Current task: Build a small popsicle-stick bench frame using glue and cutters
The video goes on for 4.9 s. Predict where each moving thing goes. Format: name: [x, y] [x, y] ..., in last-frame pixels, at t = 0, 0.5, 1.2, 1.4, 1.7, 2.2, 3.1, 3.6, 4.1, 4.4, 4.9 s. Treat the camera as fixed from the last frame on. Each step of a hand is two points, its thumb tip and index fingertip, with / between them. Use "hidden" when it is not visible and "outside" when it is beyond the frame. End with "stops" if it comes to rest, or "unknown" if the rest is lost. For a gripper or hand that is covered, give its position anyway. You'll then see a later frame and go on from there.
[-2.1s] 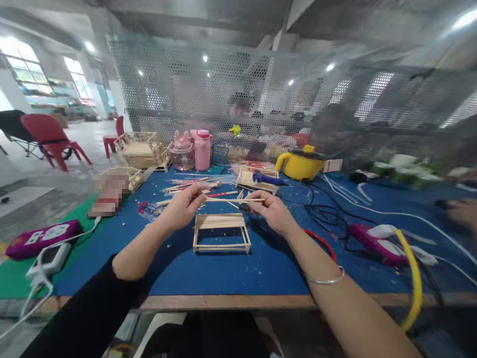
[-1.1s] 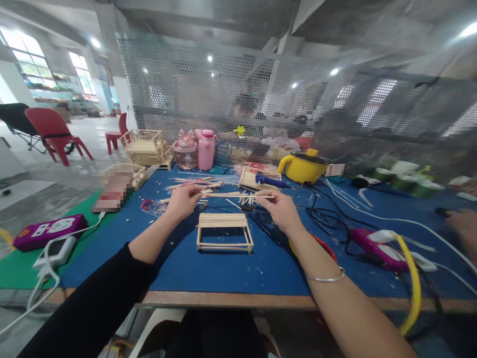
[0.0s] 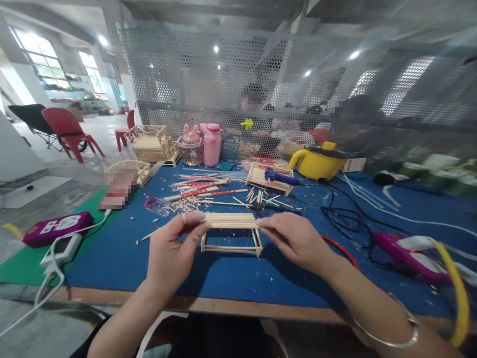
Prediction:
thin wooden stick: [232, 225] [230, 229] [229, 227] [229, 226] [230, 226] [230, 226] [235, 212] [223, 233] [226, 226] stops
slatted wooden bench frame: [232, 233] [232, 233] [232, 233] [232, 233] [232, 233] [232, 233] [219, 229] [223, 229] [229, 231] stops
left hand: [206, 224]/[204, 213] [208, 243]/[201, 221] [210, 245]/[208, 225] [209, 246]/[206, 225] [209, 247]/[206, 224] [211, 248]/[205, 227] [203, 240]/[194, 232] [203, 240]/[186, 226] [202, 237]/[178, 208] [202, 237]/[188, 213] [203, 238]/[201, 227]
right hand: [262, 230]/[254, 225] [266, 235]/[255, 231] [263, 233]/[252, 231] [263, 232]/[252, 231] [262, 228]/[257, 230] [260, 228]/[255, 229] [259, 224]/[258, 228] [253, 233]/[250, 238] [258, 225]/[256, 230] [258, 232]/[254, 236] [256, 232]/[252, 233]

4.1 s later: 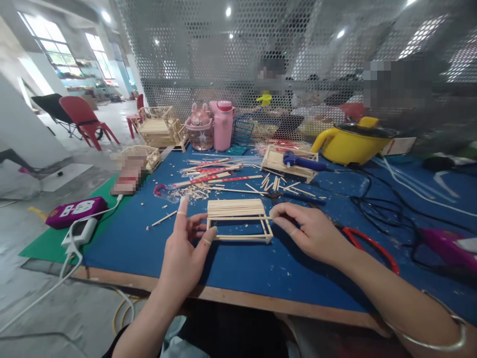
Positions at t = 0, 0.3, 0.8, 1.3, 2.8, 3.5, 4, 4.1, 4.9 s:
thin wooden stick: [238, 218] [239, 224] [240, 220] [238, 219] hidden [252, 178] [253, 166] [260, 173] [271, 194]
blue-handled cutters: [278, 200] [278, 200] [278, 200] [278, 200] hidden [281, 204] [302, 153] [286, 140] [270, 157]
left hand: [212, 228]/[186, 197] [212, 228]/[197, 202] [213, 229]/[211, 217] [214, 229]/[211, 217] [262, 225]/[260, 215] [242, 183]/[238, 196] [242, 175]/[247, 185] [247, 179]/[253, 191] [263, 202]/[253, 223]
right hand: [276, 218]/[273, 223] [275, 226]/[270, 229] [273, 225]/[268, 226] [273, 222]/[268, 223] [279, 218]/[270, 216] [286, 216]/[299, 218] [332, 162]/[339, 180] [313, 164]/[324, 182] [256, 180]/[246, 179]

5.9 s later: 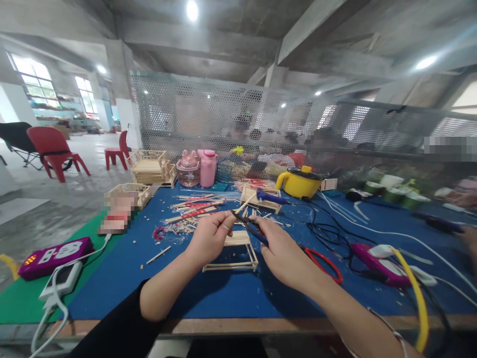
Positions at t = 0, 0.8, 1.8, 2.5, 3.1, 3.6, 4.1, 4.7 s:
thin wooden stick: [240, 209] [243, 217] [232, 212] [229, 230] [227, 245] stops
blue-handled cutters: [250, 226] [255, 230] [266, 223] [263, 226] stops
left hand: [234, 216]/[230, 234] [243, 231]/[234, 239] [226, 218]/[234, 224] [239, 242]/[254, 228] [198, 258]/[196, 246] [210, 259]/[205, 247] stops
right hand: [265, 245]/[248, 218] [272, 253]/[253, 236] [271, 233]/[272, 230] [251, 245]/[250, 247] [250, 243]/[247, 247] [247, 246]/[244, 251] [255, 245]/[252, 240] [257, 248]/[253, 237]

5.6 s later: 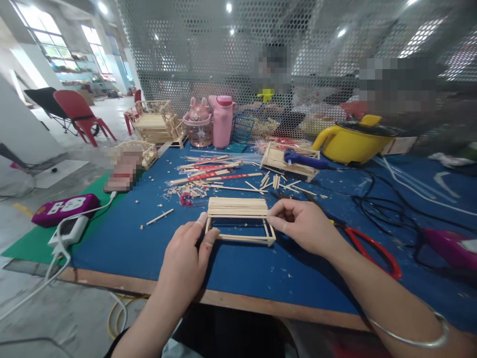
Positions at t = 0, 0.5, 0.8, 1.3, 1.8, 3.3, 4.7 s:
left hand: [214, 229]/[210, 218] [215, 229]/[210, 220] [215, 231]/[211, 219] [214, 237]/[209, 221] [211, 239]/[207, 219] [218, 235]/[212, 216] [218, 237]/[211, 219]
right hand: [267, 218]/[270, 221] [279, 217]/[279, 212] [270, 217]/[272, 221] [277, 219]/[271, 222] [291, 223]/[279, 227] [290, 207]/[278, 205] [229, 206]/[228, 205]

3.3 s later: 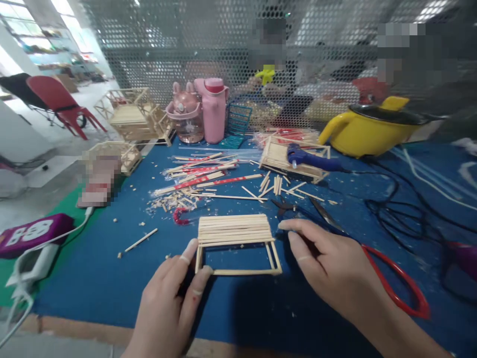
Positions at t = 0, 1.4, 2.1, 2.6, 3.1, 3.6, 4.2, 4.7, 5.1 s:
thin wooden stick: [236, 241] [223, 245] [230, 244] [236, 244] stops
clear and red plastic wrapper: [184, 216] [184, 216] [137, 265] hidden hidden hidden hidden hidden hidden
right hand: [293, 233]/[278, 226] [216, 236]/[216, 231] [172, 261]/[174, 253] [274, 332]/[253, 322] [296, 226]/[288, 222] [274, 248]/[288, 256] [283, 259]/[303, 278] [279, 245]/[279, 246] [276, 245]/[278, 252]

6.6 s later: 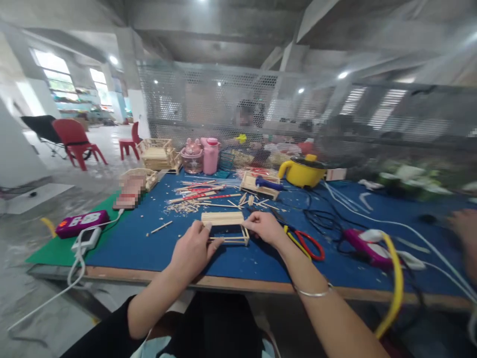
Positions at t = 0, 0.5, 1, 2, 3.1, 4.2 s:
left hand: [219, 238]/[213, 226] [229, 241]/[215, 224] [252, 248]/[233, 214] [253, 255]/[233, 216] stops
right hand: [244, 224]/[249, 228] [244, 224]/[238, 222] [245, 225]/[238, 221] [246, 222]/[246, 222] [240, 222]/[242, 225] [238, 224]/[238, 226]

